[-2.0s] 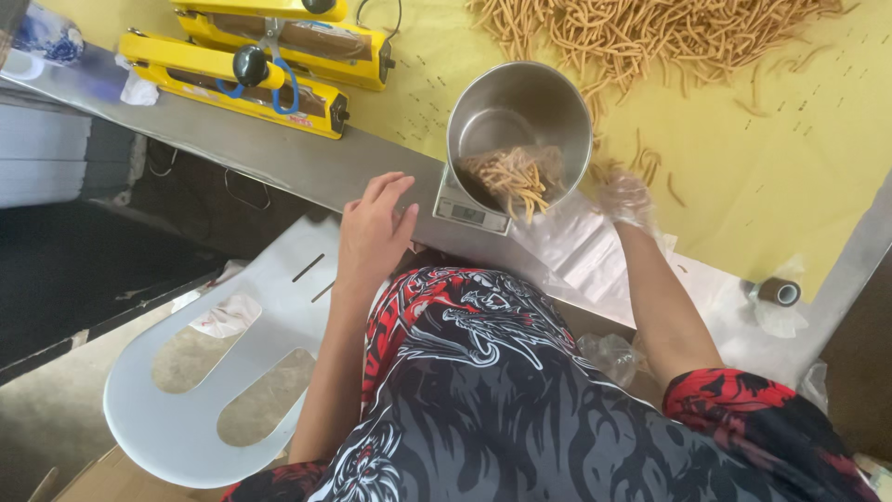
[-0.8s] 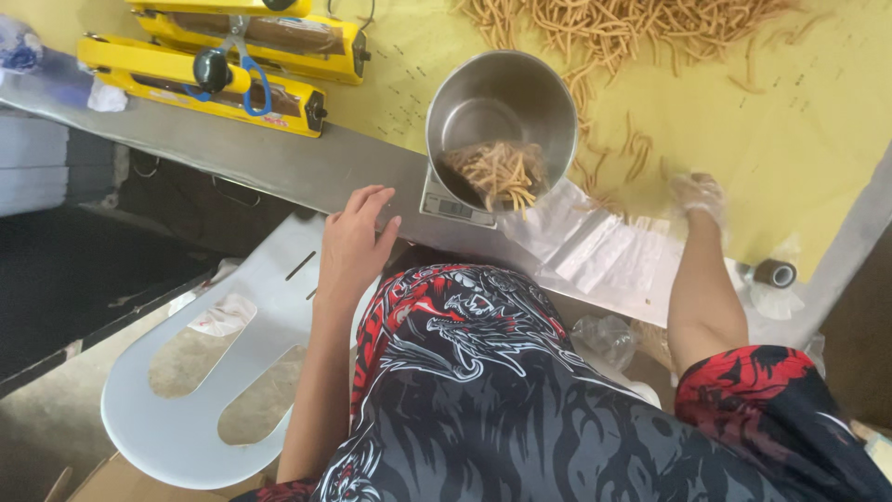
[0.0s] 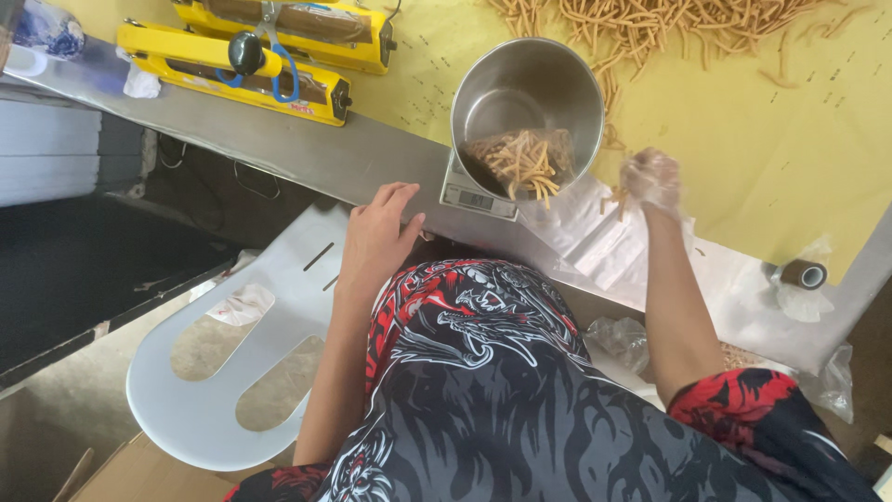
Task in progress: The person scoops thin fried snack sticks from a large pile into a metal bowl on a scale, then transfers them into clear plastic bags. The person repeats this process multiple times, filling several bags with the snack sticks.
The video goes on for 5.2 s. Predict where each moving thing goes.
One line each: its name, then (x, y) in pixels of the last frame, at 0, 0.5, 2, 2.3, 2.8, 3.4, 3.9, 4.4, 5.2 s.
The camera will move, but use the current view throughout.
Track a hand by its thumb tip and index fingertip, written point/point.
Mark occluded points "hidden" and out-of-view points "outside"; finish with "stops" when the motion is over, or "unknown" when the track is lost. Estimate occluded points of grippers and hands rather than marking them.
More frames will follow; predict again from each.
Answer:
clear plastic bag of snack sticks: (521, 162) (521, 162) (521, 162) (521, 162) (521, 162) (521, 162) (521, 162) (523, 168) (333, 127)
small bunch of fried snack sticks: (627, 190) (631, 198) (664, 165) (585, 200) hidden hidden hidden hidden hidden
left hand: (420, 218)/(414, 188) (429, 229)/(425, 198) (441, 230)/(430, 200) (484, 241)/(480, 218) (514, 249)/(516, 224) (518, 252)/(513, 240) (523, 252)/(514, 247) (519, 198)/(530, 154) (305, 144)/(302, 63)
right hand: (629, 164)/(636, 165) (632, 187)/(647, 168) (667, 148)/(679, 137) (602, 177)/(610, 155) (632, 195)/(634, 186) (559, 229)/(566, 218) (570, 207)/(578, 207) (624, 157)/(627, 146) (476, 105)/(484, 109)

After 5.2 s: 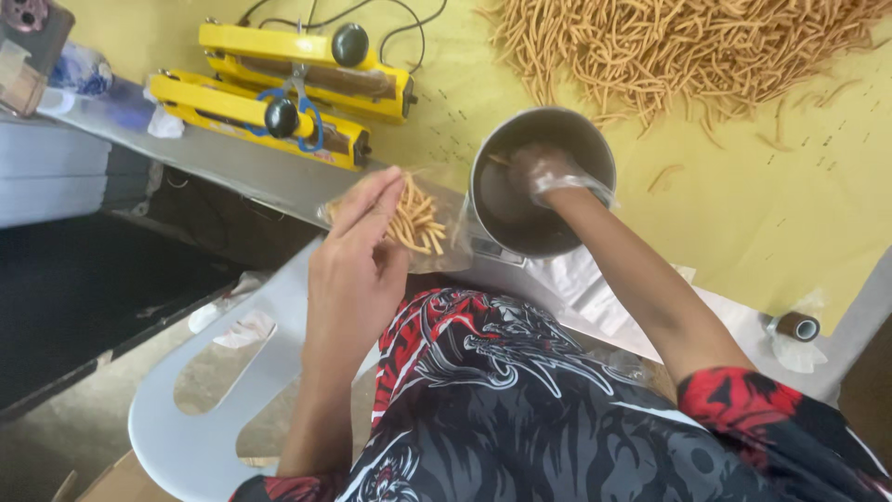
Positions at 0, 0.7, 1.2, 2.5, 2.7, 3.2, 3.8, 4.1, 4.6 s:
clear plastic bag of snack sticks: (407, 218) (328, 91) outside hidden hidden hidden hidden hidden hidden
left hand: (391, 244)/(401, 180) (276, 109)/(302, 9) outside (639, 310)/(622, 295) (619, 326)/(613, 319) (617, 314)/(610, 306) (629, 301)/(625, 296) (631, 310)/(618, 299) (637, 303)/(638, 300)
right hand: (516, 171)/(522, 173) (581, 65)/(541, 62) outside (746, 311)/(761, 313) (695, 284)/(697, 271) (596, 260)/(584, 252) (758, 204)/(733, 197) (763, 228)/(743, 224) (760, 252)/(741, 248)

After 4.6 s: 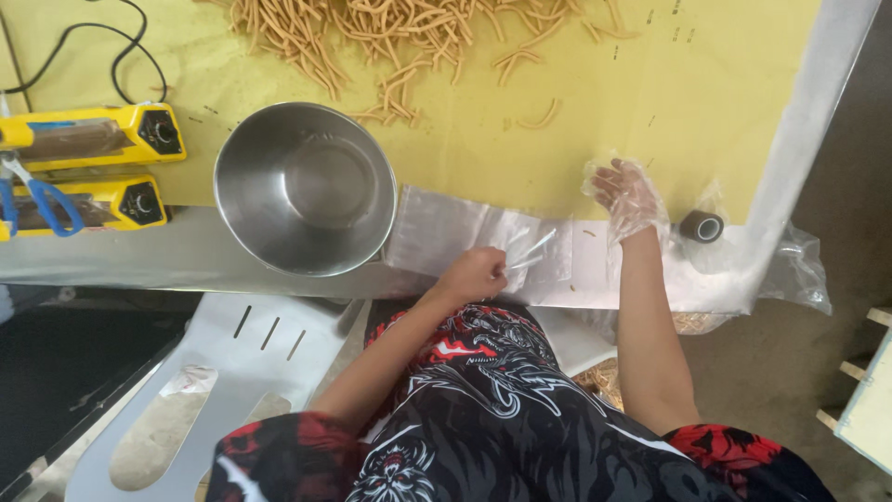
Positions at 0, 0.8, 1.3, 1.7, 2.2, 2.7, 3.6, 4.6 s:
clear plastic bag for snack sticks: (524, 255) (352, 337) (192, 307) (29, 117) (165, 3) outside outside outside
left hand: (497, 274)/(500, 269) (298, 383)/(327, 340) (63, 339)/(74, 323) outside (190, 25)/(188, 19) outside outside outside
right hand: (626, 167)/(613, 165) (435, 37)/(399, 32) (289, 21)/(264, 86) outside outside outside (522, 55)/(471, 64) outside

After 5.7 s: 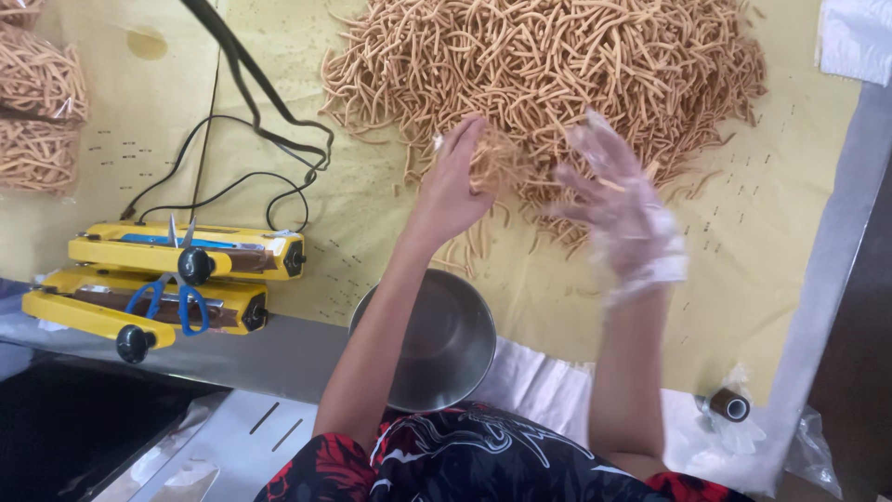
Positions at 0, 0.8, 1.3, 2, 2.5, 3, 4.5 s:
clear plastic bag for snack sticks: (488, 165) (497, 189) (499, 191) (472, 405) (459, 372) (476, 357) (458, 364)
left hand: (493, 190)/(483, 115) (497, 211)/(482, 147) (497, 218)/(495, 154) outside/(501, 437) (440, 427)/(478, 392) (471, 419)/(505, 381) (421, 457)/(427, 435)
right hand: (635, 192)/(600, 140) (567, 170)/(554, 164) (646, 176)/(617, 147) (711, 354)/(643, 315) (658, 399)/(616, 347) (682, 239)/(701, 229) (591, 243)/(599, 245)

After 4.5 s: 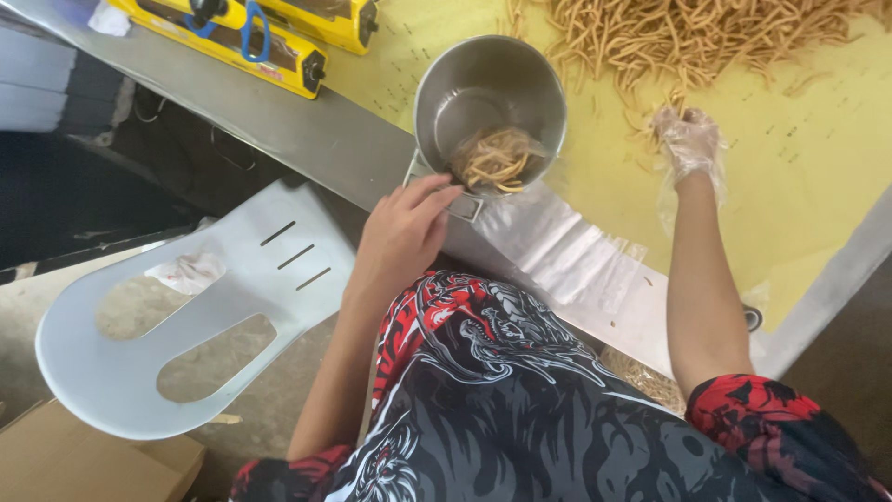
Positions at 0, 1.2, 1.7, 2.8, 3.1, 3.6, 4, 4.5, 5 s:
clear plastic bag for snack sticks: (496, 159) (496, 159) (496, 159) (496, 159) (496, 159) (496, 159) (496, 159) (514, 171) (493, 163)
small bunch of fried snack sticks: hidden hidden (635, 54) (689, 127) (612, 177) hidden hidden hidden hidden
left hand: (444, 219)/(458, 194) (463, 190)/(476, 154) (387, 211)/(390, 179) (428, 206)/(431, 177) (427, 208)/(431, 177) (424, 207)/(427, 177) (445, 194)/(457, 169) (503, 203)/(513, 195) (462, 182)/(474, 156)
right hand: (662, 114)/(667, 121) (694, 185)/(708, 181) (637, 68)/(651, 68) (694, 157)/(681, 149) (602, 201)/(608, 181) (695, 135)/(701, 125) (612, 199)/(616, 188) (596, 206)/(598, 194) (500, 175)/(504, 168)

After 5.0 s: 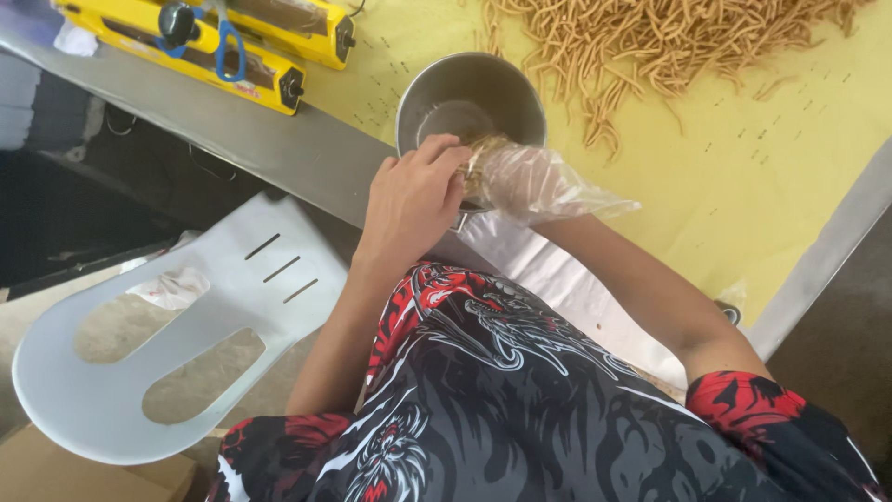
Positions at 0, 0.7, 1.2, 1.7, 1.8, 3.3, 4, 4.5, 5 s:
clear plastic bag for snack sticks: (481, 165) (474, 160) (486, 161) (481, 155) (484, 155) hidden outside outside hidden
left hand: (454, 180)/(465, 156) (453, 186)/(460, 166) (453, 193)/(459, 169) (485, 201)/(497, 178) (482, 197)/(495, 175) unknown
right hand: (488, 176)/(492, 170) (480, 181)/(493, 173) (599, 155)/(600, 161) (643, 211)/(636, 212) (616, 233)/(613, 232) (551, 212)/(561, 203) (522, 220)/(532, 221) (519, 231)/(526, 233) (590, 335)/(593, 331)

